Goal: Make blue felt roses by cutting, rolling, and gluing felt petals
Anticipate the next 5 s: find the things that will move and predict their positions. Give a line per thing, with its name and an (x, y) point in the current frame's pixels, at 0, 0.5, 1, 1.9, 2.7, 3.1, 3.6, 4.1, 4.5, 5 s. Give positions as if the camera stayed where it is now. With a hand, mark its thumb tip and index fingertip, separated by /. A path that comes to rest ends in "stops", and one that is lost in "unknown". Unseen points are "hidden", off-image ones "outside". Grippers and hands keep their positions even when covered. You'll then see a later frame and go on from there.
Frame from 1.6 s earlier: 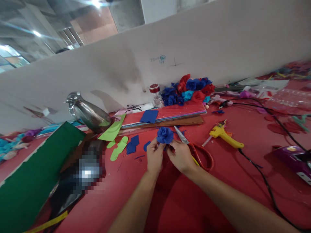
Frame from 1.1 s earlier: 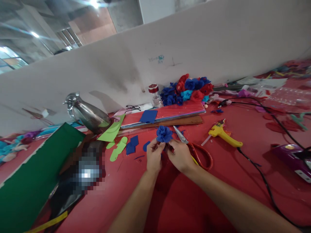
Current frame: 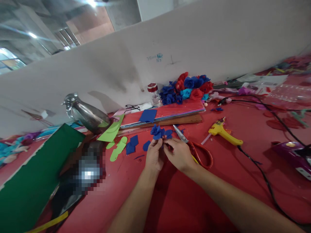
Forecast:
blue felt rose: (157, 133) (159, 132) (163, 133) (162, 136) (164, 135) (163, 133) (164, 134) (157, 132) (158, 133) (142, 131)
left hand: (164, 139)/(162, 139) (165, 139)/(162, 139) (168, 140)/(166, 139) (163, 141)/(163, 138) (165, 141)/(167, 141) (167, 140)/(165, 139) (170, 143)/(167, 142) (164, 138)/(161, 139) (164, 138)/(161, 137) (150, 133)/(149, 137)
right hand: (165, 145)/(161, 145) (166, 140)/(164, 138) (168, 139)/(166, 141) (165, 139)/(166, 143) (165, 141)/(171, 140) (165, 140)/(170, 136) (166, 140)/(169, 138) (165, 138)/(165, 143) (171, 135)/(171, 135) (168, 142)/(166, 145)

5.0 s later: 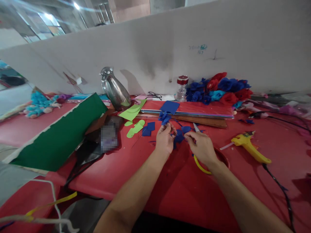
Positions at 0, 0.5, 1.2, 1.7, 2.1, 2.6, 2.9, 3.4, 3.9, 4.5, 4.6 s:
blue felt rose: (165, 118) (156, 110) (179, 123) (137, 111) (142, 116) (148, 116) (161, 116) (169, 124) stops
blue felt petal: hidden (154, 145) (154, 145) (154, 145) (154, 145) (161, 138) (178, 135) (184, 131) (186, 132) stops
left hand: (173, 122)/(169, 125) (163, 116)/(161, 119) (183, 134)/(181, 135) (143, 117)/(141, 119) (148, 120)/(146, 121) (153, 121)/(152, 123) (171, 123)/(166, 125) (184, 133)/(178, 130) stops
right hand: (186, 136)/(183, 138) (205, 126)/(202, 127) (178, 145)/(176, 143) (233, 120)/(222, 121) (171, 137)/(166, 135) (167, 137)/(166, 137) (182, 132)/(182, 131) (184, 132)/(185, 130) (192, 129)/(194, 127) (184, 132)/(184, 133) (184, 132)/(184, 133)

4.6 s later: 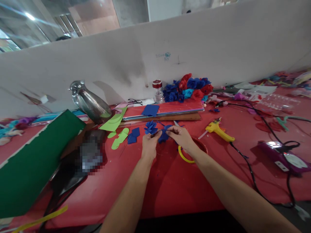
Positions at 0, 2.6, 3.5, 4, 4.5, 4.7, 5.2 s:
blue felt rose: (151, 128) (166, 135) (177, 146) stops
blue felt petal: (164, 133) (177, 146) (176, 167) stops
yellow hot glue gun: (218, 131) hidden (202, 172) (200, 173) (204, 171) (206, 171) (203, 184)
left hand: (164, 131)/(160, 131) (177, 142)/(172, 139) (178, 161)/(174, 154) (176, 163)/(174, 158) stops

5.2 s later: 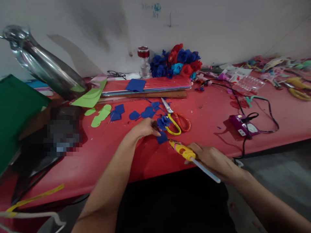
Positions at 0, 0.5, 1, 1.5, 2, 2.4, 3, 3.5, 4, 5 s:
blue felt rose: (163, 123) (142, 103) (151, 109) (144, 99) (151, 109) (151, 109) (145, 103) (149, 102) stops
blue felt petal: (162, 138) (155, 112) (157, 118) (164, 98) (162, 96) (160, 96) (157, 99) (156, 100) hidden hidden
yellow hot glue gun: (184, 151) (193, 126) (200, 106) stops
left hand: (161, 136)/(158, 131) (154, 112)/(150, 110) (153, 118)/(154, 113) (146, 104)/(147, 108) (153, 108)/(152, 111) (153, 109)/(152, 110) (153, 108)/(150, 110) (155, 108)/(151, 110) (154, 110)/(151, 109) (154, 111)/(150, 110)

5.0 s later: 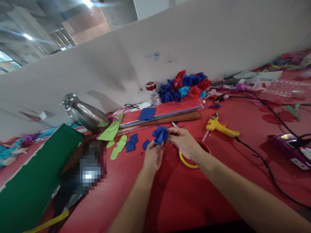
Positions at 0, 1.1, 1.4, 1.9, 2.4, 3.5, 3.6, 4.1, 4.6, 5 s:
blue felt rose: (160, 135) (160, 135) (151, 128) (153, 129) (156, 129) (163, 129) (161, 129) (156, 130) (157, 132) (157, 133)
left hand: (166, 141)/(162, 140) (166, 141)/(162, 140) (159, 135)/(158, 139) (161, 137)/(159, 139) (163, 138)/(161, 142) (166, 139)/(168, 139) (165, 139)/(166, 140) (164, 139)/(161, 141) (163, 139)/(161, 145) (162, 140)/(159, 144)

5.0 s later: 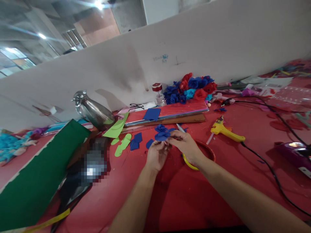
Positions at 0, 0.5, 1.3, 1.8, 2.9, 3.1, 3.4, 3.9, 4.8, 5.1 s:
left hand: (166, 140)/(164, 144) (169, 139)/(168, 142) (166, 138)/(166, 137) (165, 138)/(165, 137) (166, 141)/(168, 142) (166, 141)/(169, 143) (167, 141)/(170, 142) (165, 138)/(164, 136) (170, 139)/(170, 135) (170, 140)/(170, 136)

